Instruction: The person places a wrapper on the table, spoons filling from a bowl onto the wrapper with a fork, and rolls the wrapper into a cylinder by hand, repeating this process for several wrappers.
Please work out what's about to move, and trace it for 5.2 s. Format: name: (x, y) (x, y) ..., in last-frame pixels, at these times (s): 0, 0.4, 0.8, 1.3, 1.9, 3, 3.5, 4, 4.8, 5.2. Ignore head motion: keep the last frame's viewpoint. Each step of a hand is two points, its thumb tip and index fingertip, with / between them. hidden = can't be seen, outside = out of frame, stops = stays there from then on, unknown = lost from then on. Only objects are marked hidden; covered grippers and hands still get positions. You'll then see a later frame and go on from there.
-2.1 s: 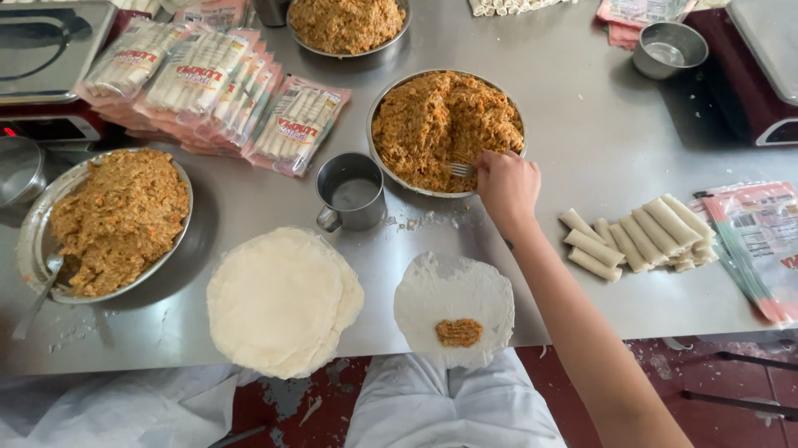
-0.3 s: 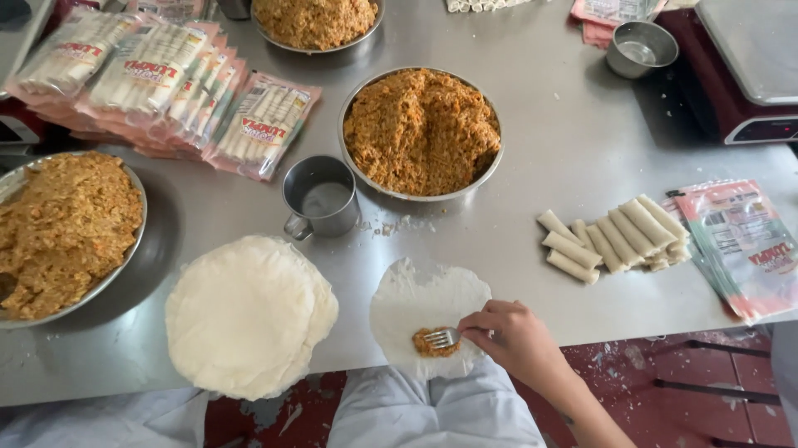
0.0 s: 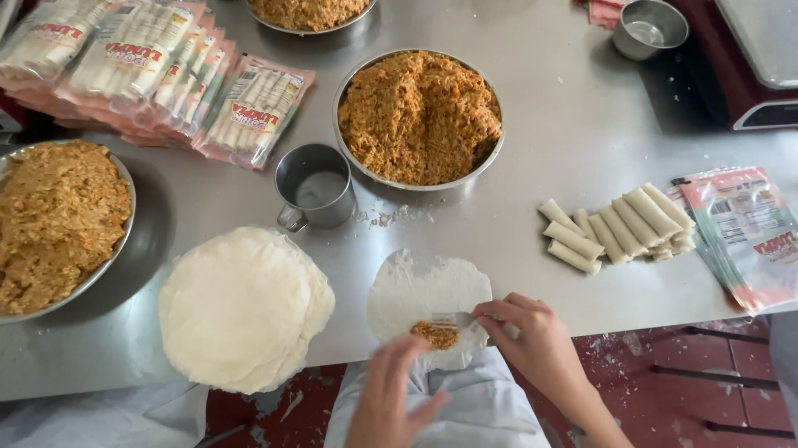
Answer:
metal fork: (466, 320) (490, 257) (465, 169) stops
thin lumpia wrapper: (430, 307) (439, 319) (435, 307) (431, 312) (434, 316) (423, 312) (417, 308) (420, 301) (426, 289) (425, 279)
left hand: (418, 443)/(396, 380) (452, 370)/(445, 364) (445, 332)/(439, 307) (411, 331)/(412, 325) (412, 324)/(398, 295) (423, 345)/(422, 315) (401, 333)/(404, 302) (408, 314)/(410, 300) (412, 299)/(414, 278) (424, 297)/(418, 281)
right hand: (480, 320)/(475, 316) (504, 269)/(515, 277) (453, 309)/(443, 270) (481, 323)/(462, 319) (458, 318)/(460, 319) (433, 342)/(426, 317) (439, 329)/(430, 312) (440, 305)/(432, 297) (447, 293)/(431, 278) (434, 290)/(428, 278)

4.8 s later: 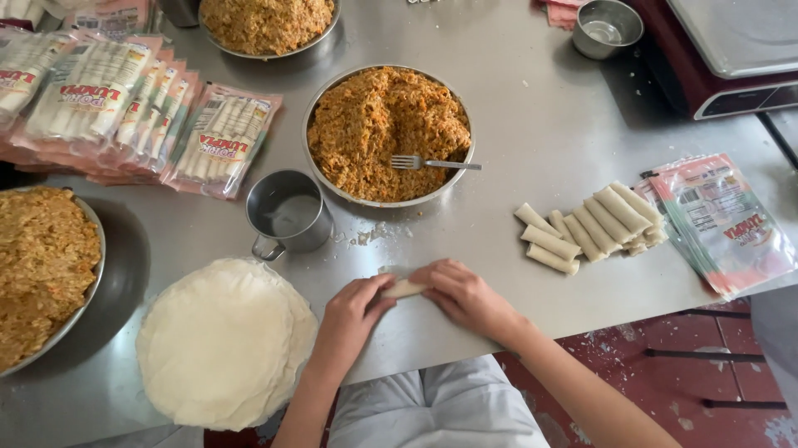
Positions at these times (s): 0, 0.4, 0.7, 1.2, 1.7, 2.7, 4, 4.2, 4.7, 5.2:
thin lumpia wrapper: (404, 289) (403, 278) (411, 334) (428, 378) (656, 210) (635, 203) stops
thin lumpia wrapper: (221, 342) (221, 342) (221, 342) (221, 342) (221, 342) (219, 347) (417, 384) (425, 329) stops
left hand: (392, 300)/(393, 278) (404, 296)/(398, 281) (398, 340)/(403, 318) (401, 378)/(392, 331) (261, 386)/(254, 358) (253, 349)/(253, 344) (361, 362)/(355, 370) (375, 311)/(368, 321) (437, 331)/(391, 288) (438, 334)/(390, 290)
right hand: (425, 290)/(409, 277) (413, 289)/(406, 277) (424, 331)/(418, 310) (449, 376)/(429, 343) (644, 213)/(699, 167) (432, 325)/(434, 315) (442, 340)/(453, 351) (452, 295)/(457, 299) (437, 288)/(433, 267) (262, 242)/(294, 228)

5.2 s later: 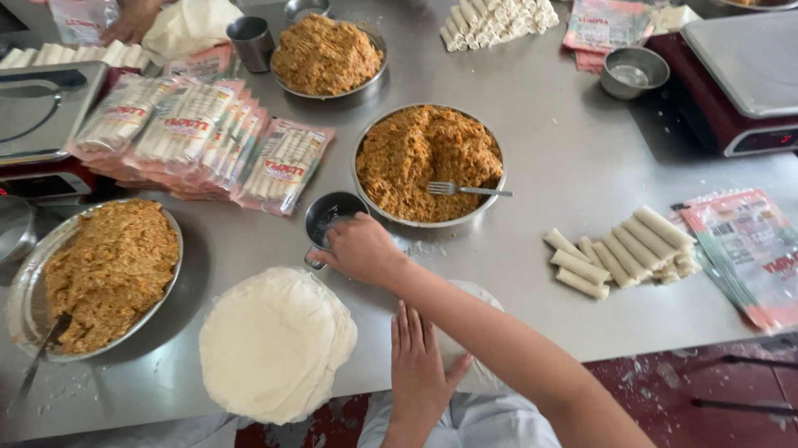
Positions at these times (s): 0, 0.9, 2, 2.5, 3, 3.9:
metal fork: (468, 190) (468, 190) (448, 214) (443, 216) (444, 215) (517, 312)
thin lumpia wrapper: (459, 342) (460, 319) stops
left hand: (471, 352)/(425, 305) (476, 378)/(418, 320) (469, 353)/(432, 310) stops
right hand: (311, 254)/(338, 243) (483, 207)/(498, 201) (461, 215)/(442, 210) (462, 223)/(433, 211) (451, 220)/(436, 212) (514, 321)/(508, 317)

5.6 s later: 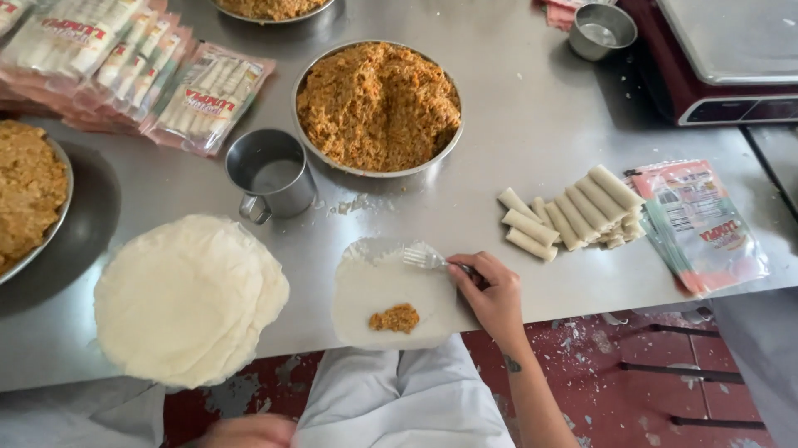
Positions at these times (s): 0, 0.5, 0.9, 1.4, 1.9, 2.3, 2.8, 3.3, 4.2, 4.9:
metal fork: (444, 263) (455, 254) (460, 259) (468, 277) (491, 192) (465, 140) (464, 295) (440, 304) (451, 304) (455, 304)
right hand: (449, 269)/(448, 262) (461, 262)/(460, 256) (468, 259)/(463, 254) (478, 287)/(472, 276) (497, 199)/(492, 200) (478, 144)/(467, 145) (467, 295)/(465, 297) (449, 306)/(445, 305) (457, 305)/(452, 302) (461, 306)/(455, 306)

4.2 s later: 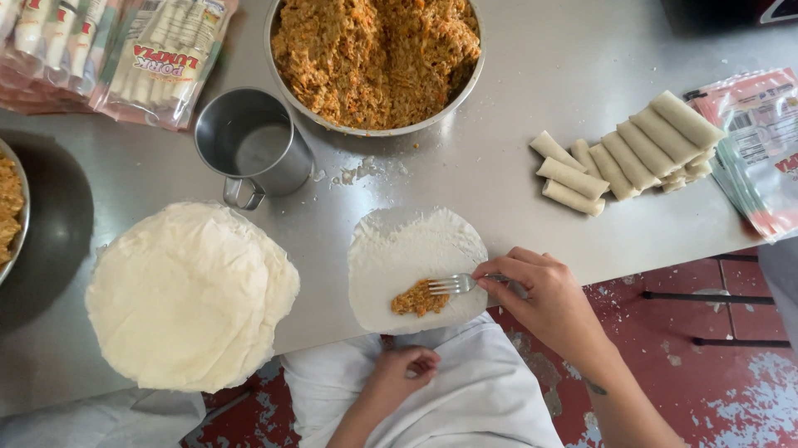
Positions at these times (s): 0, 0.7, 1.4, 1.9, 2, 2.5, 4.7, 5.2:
metal fork: (474, 281) (479, 284) (461, 267) (462, 283) (464, 277) (451, 291) (444, 83) (444, 83)
left hand: (434, 373)/(438, 364) (413, 317)/(414, 304) (406, 336)/(390, 281) (425, 329)/(385, 277) (425, 333)/(386, 277) (420, 329)/(382, 273) (422, 296)/(397, 253) (431, 298)/(405, 257)
right hand: (481, 282)/(474, 278) (487, 284)/(479, 283) (472, 278)/(468, 280) (472, 280)/(462, 274) (476, 284)/(465, 285) (447, 291)/(454, 289) unknown

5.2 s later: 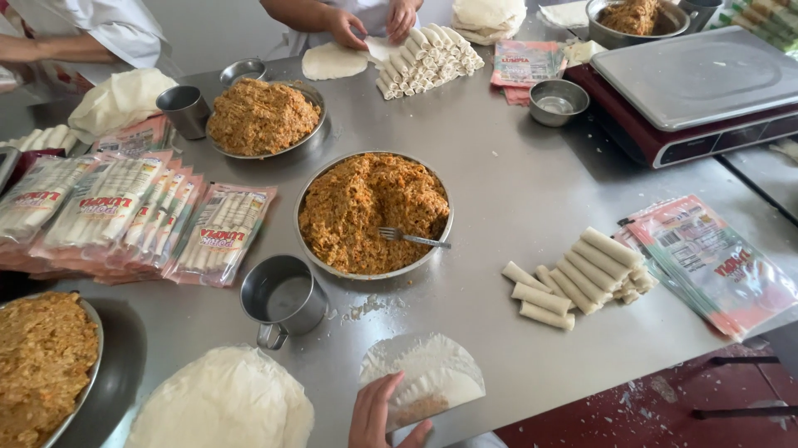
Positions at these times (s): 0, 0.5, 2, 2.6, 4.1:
thin lumpia wrapper: (421, 380) (427, 382) (423, 393) (419, 383) (401, 343)
left hand: (430, 413)/(404, 375) (435, 429)/(410, 383) (402, 405)/(386, 381) (435, 413)/(420, 396) (395, 355)/(395, 338)

